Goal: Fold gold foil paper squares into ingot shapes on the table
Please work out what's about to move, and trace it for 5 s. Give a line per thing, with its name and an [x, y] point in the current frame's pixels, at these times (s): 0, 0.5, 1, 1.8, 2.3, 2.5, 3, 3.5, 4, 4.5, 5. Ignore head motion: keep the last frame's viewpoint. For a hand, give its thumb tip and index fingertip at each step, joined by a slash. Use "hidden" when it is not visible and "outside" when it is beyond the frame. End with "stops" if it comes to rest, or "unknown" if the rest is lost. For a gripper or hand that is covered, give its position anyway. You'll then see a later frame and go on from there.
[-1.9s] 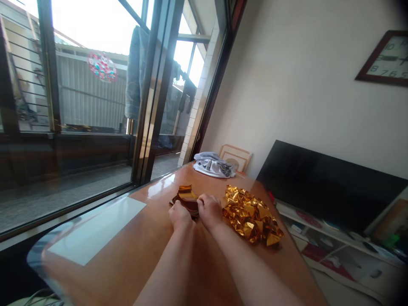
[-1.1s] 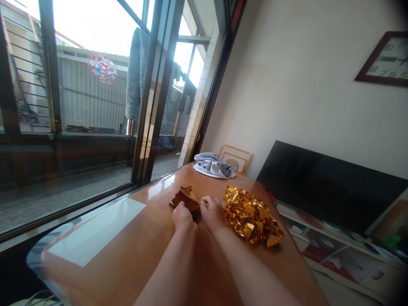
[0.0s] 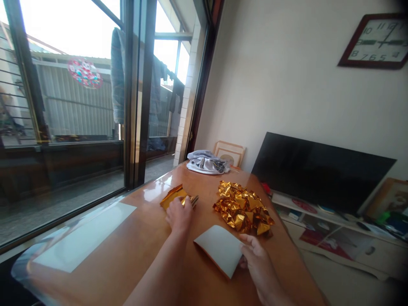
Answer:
gold foil square with white back: [220, 249] [214, 252] [221, 245] [222, 232] [220, 233] [220, 234] [224, 237] [226, 242] stops
right hand: [240, 244]/[238, 237] [236, 245]/[233, 238] [240, 241]/[236, 238] [240, 241]/[234, 238] [240, 263]/[235, 256] [236, 266]/[232, 262] [235, 264]/[232, 266] [236, 265]/[234, 269] [239, 261]/[243, 271] [238, 261]/[242, 269] [236, 261]/[241, 268]

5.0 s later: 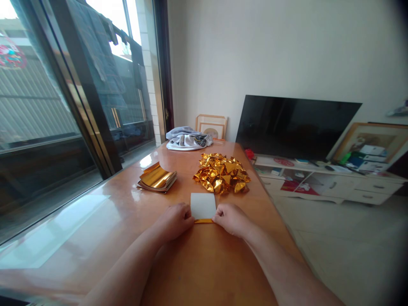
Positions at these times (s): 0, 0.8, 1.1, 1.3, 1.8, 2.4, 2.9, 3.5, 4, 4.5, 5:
left hand: [191, 219]/[187, 222] [192, 218]/[187, 223] [191, 219]/[188, 220] [194, 219]/[199, 219] [207, 235]/[213, 236] [219, 260]/[217, 229] [216, 250]/[216, 231] [214, 244]/[214, 233] [213, 244]/[213, 231] [209, 236]/[209, 236] [191, 225]/[189, 234]
right hand: [214, 218]/[219, 222] [216, 219]/[220, 223] [215, 220]/[218, 223] [215, 220]/[218, 223] [216, 220]/[218, 222] [215, 220]/[219, 222] [216, 220]/[219, 222] [224, 214]/[226, 218] [222, 239]/[219, 232] [222, 239]/[219, 232] [223, 236]/[218, 230]

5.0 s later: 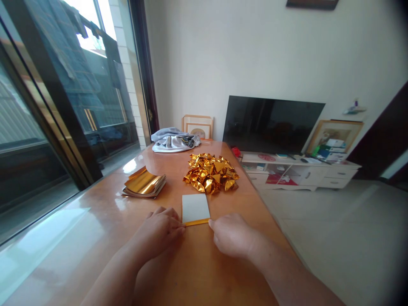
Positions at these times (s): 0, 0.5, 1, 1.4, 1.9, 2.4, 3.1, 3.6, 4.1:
gold foil square with white back: [196, 209] [196, 209] [194, 206] [190, 202] [188, 200] [188, 207] [188, 212] stops
left hand: [185, 229]/[183, 238] [183, 221]/[180, 225] [179, 208]/[177, 213] [192, 206]/[190, 207] [182, 211]/[186, 212] [192, 225]/[197, 226] [179, 227]/[183, 230] [178, 228]/[181, 229] [176, 229]/[184, 225]
right hand: [217, 236]/[212, 230] [212, 221]/[214, 225] [208, 219]/[208, 221] [197, 218]/[199, 219] [208, 206]/[206, 202] [203, 223]/[203, 224] [202, 219]/[201, 220] [202, 218]/[202, 216] [202, 218]/[202, 215]

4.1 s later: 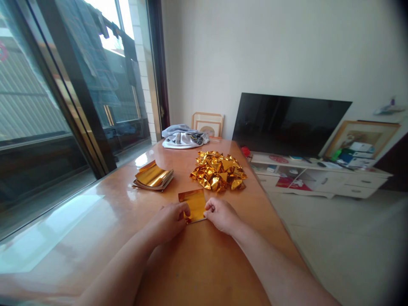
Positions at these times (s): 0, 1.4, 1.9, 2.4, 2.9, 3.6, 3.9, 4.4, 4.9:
left hand: [181, 222]/[188, 219] [193, 225]/[203, 231] [192, 224]/[203, 230] [200, 225]/[205, 226] unknown
right hand: [206, 215]/[207, 211] [214, 213]/[209, 210] [218, 239]/[207, 217] [219, 238]/[209, 216] [221, 239]/[210, 216] [209, 221]/[211, 223] [210, 211]/[213, 216] [203, 211]/[204, 218] [202, 207]/[200, 208]

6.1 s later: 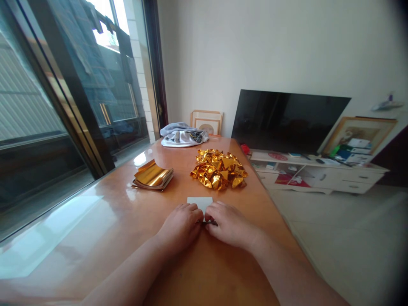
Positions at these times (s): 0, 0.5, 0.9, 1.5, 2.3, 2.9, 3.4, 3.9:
left hand: [199, 223]/[201, 226] [192, 221]/[196, 225] [187, 219]/[191, 220] [186, 220]/[189, 220] [185, 221]/[189, 219] [199, 228]/[205, 233] stops
right hand: [210, 225]/[210, 223] [211, 219]/[212, 225] [211, 217]/[214, 221] [211, 216]/[213, 218] [211, 217]/[212, 217] [211, 218]/[212, 217] [214, 216]/[211, 214] [214, 216]/[213, 214]

